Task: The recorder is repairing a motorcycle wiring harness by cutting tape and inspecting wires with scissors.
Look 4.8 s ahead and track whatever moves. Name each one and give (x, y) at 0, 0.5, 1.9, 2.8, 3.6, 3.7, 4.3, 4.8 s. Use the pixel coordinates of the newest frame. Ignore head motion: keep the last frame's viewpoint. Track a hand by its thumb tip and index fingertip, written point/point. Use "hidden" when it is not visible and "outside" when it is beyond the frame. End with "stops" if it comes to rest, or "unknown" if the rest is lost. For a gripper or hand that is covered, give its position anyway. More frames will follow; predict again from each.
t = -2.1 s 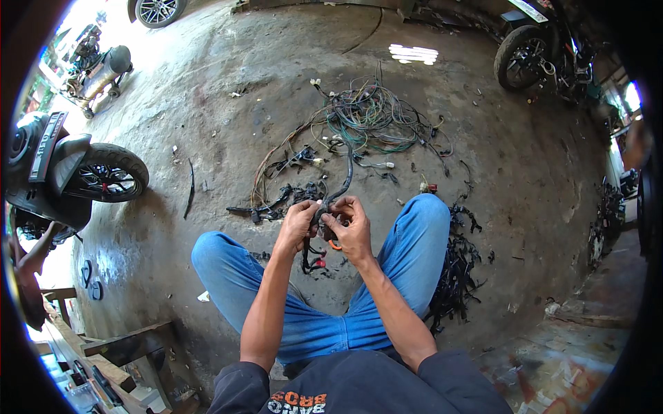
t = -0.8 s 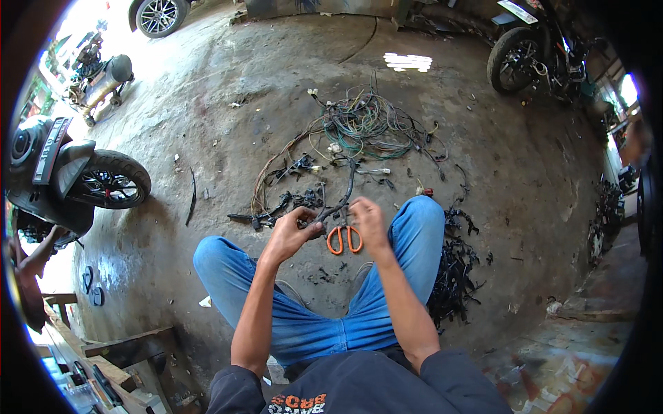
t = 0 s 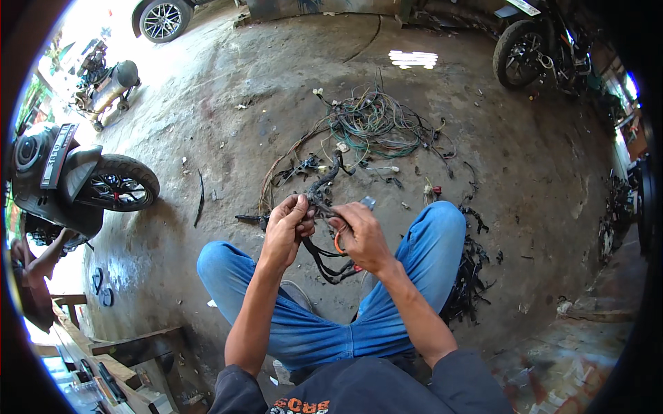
black taped wiring harness: (313, 202) (315, 192) (312, 197) (321, 185) (339, 186) (338, 185) (343, 189) (341, 190)
left hand: (305, 194)/(310, 203) (305, 186)/(317, 194) (305, 197)/(319, 198) (304, 191)/(305, 200) (324, 199)/(334, 194) (327, 201)/(335, 196) (332, 202)/(333, 201) (327, 202)/(327, 198)
right hand: (333, 222)/(337, 211) (357, 197)/(352, 182) (358, 205)/(348, 191) (356, 183)/(359, 181) (376, 178)/(375, 177) (371, 178)/(370, 176) (341, 204)/(345, 195) (339, 208)/(343, 198)

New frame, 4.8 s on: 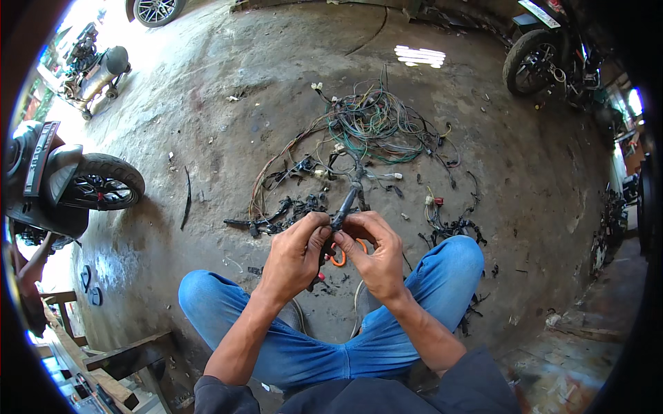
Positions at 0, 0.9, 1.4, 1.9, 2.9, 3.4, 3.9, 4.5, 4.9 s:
black taped wiring harness: (342, 214) (329, 207) (314, 199) (328, 207) (343, 222) (351, 215) (353, 220) stops
orange-handled scissors: (345, 245) (345, 245) (348, 241) (335, 264) (353, 308) (356, 297) (384, 305) (358, 301) (360, 306)
left hand: (326, 228)/(326, 223) (327, 219)/(326, 217) (307, 202)/(326, 204) (325, 215)/(338, 210) (331, 237)/(347, 230) (340, 236)/(348, 234) (341, 241)/(351, 233) (342, 244)/(350, 237) (336, 243)/(346, 223)
right hand: (339, 236)/(344, 223) (349, 227)/(346, 208) (339, 251)/(352, 243) (335, 263)/(345, 259) (353, 296)/(336, 317) (347, 281)/(336, 304) (388, 278)/(377, 314) (350, 288)/(340, 304) (374, 285)/(346, 314)

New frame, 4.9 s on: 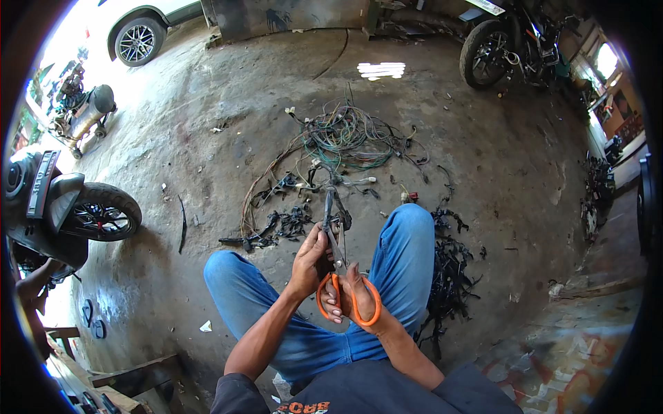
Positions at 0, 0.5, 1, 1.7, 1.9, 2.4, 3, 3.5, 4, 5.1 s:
black taped wiring harness: (327, 214) (333, 214) (341, 218) (329, 219) (334, 218) (337, 219) (341, 211) (339, 208) (344, 213) (344, 213)
orange-handled scissors: (343, 275) (345, 279) (354, 291) (343, 286) (346, 284) (347, 283) (349, 270) (346, 261) (363, 272) (352, 272)
left hand: (319, 234)/(327, 219) (325, 232)/(339, 227) (336, 236)/(346, 229) (321, 229)/(337, 217) (325, 234)/(341, 220) (335, 237)/(344, 221) (336, 230)/(346, 220) (333, 226)/(344, 219) (336, 235)/(341, 221) (339, 226)/(351, 229)
right hand: (356, 263)/(336, 296) (338, 274)/(338, 297) (346, 300)/(352, 303) (358, 277)/(333, 308) (360, 271)/(336, 305) (365, 269)/(338, 302) (344, 264)/(343, 290) (352, 249)/(341, 283) (372, 255)/(365, 293) (346, 269)/(347, 286)

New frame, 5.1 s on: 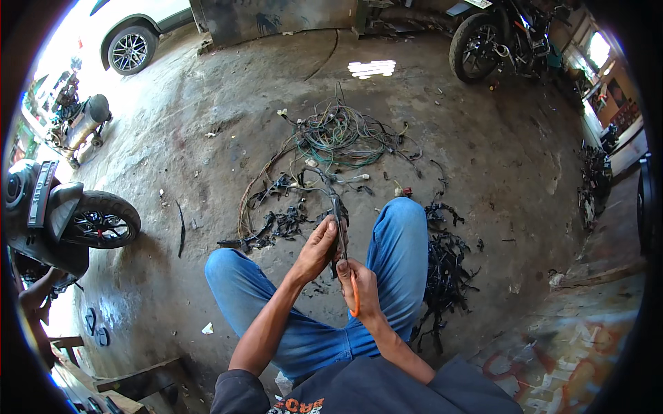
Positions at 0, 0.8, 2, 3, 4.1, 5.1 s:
orange-handled scissors: (347, 267) (353, 257) (344, 246) (342, 248) (349, 256) (353, 259)
left hand: (333, 222)/(345, 224) (335, 222)/(344, 215) (328, 215)/(339, 210) (334, 222)/(333, 212) (343, 233)/(347, 228) (342, 237)/(339, 238)
right hand: (340, 264)/(343, 281) (366, 244)/(353, 278) (358, 231)/(343, 266) (353, 234)/(341, 267) (353, 246)/(346, 277) (357, 246)/(349, 280)

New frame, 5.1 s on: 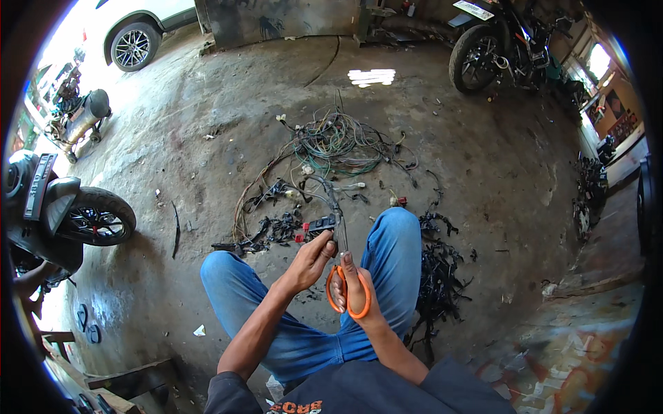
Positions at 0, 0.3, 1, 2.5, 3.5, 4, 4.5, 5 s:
black taped wiring harness: (337, 215) (336, 213) (334, 214) (319, 212) (315, 218) (314, 219) (286, 209) (293, 200)
orange-handled scissors: (346, 267) (343, 261) (360, 258) (330, 270) (315, 272) stops
left hand: (336, 244)/(332, 246) (334, 240)/(331, 244) (330, 240)/(326, 245) (307, 217)/(319, 230) (302, 223)/(315, 232) (302, 222)/(309, 230) (278, 211)/(292, 214) (271, 205)/(295, 212)
right hand: (350, 254)/(341, 288) (357, 248)/(342, 285) (375, 233)/(373, 276) (318, 267)/(321, 273) (313, 222)/(321, 223) (319, 226)/(321, 228) (365, 172)/(368, 170) (301, 213)/(296, 208)

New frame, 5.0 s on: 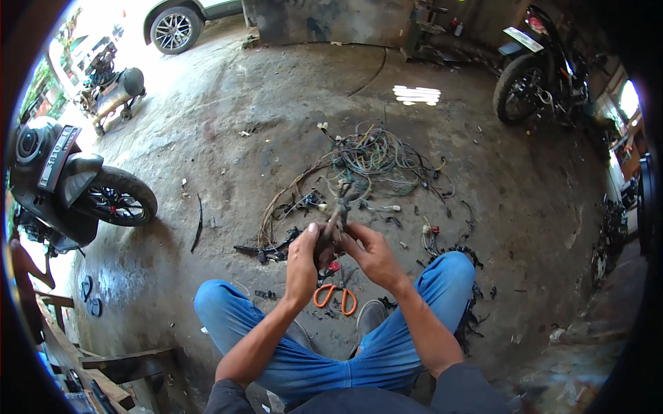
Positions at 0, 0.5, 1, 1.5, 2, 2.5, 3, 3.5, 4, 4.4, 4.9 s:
black taped wiring harness: (336, 223) (350, 224) (351, 221) (332, 236) (330, 235) (336, 243) (328, 248) (329, 240) (340, 242) (340, 240) (334, 237)
left hand: (313, 226)/(337, 236) (322, 241)/(339, 239) (338, 241)/(339, 221) (319, 222)/(338, 225) (324, 232)/(329, 215) (329, 240)/(337, 232) (322, 246)/(335, 240) (328, 238)/(335, 229) (341, 246)/(346, 248) (337, 255)/(344, 246) (330, 250)/(334, 243)
right hand: (342, 237)/(336, 230) (356, 250)/(358, 236) (359, 248)/(361, 236) (350, 244)/(351, 229) (339, 235)/(339, 230) (340, 236)/(342, 239) (333, 244)/(336, 250) (334, 233)/(333, 235) (340, 228)/(341, 237) (337, 229)/(337, 236) (336, 230)/(343, 222)

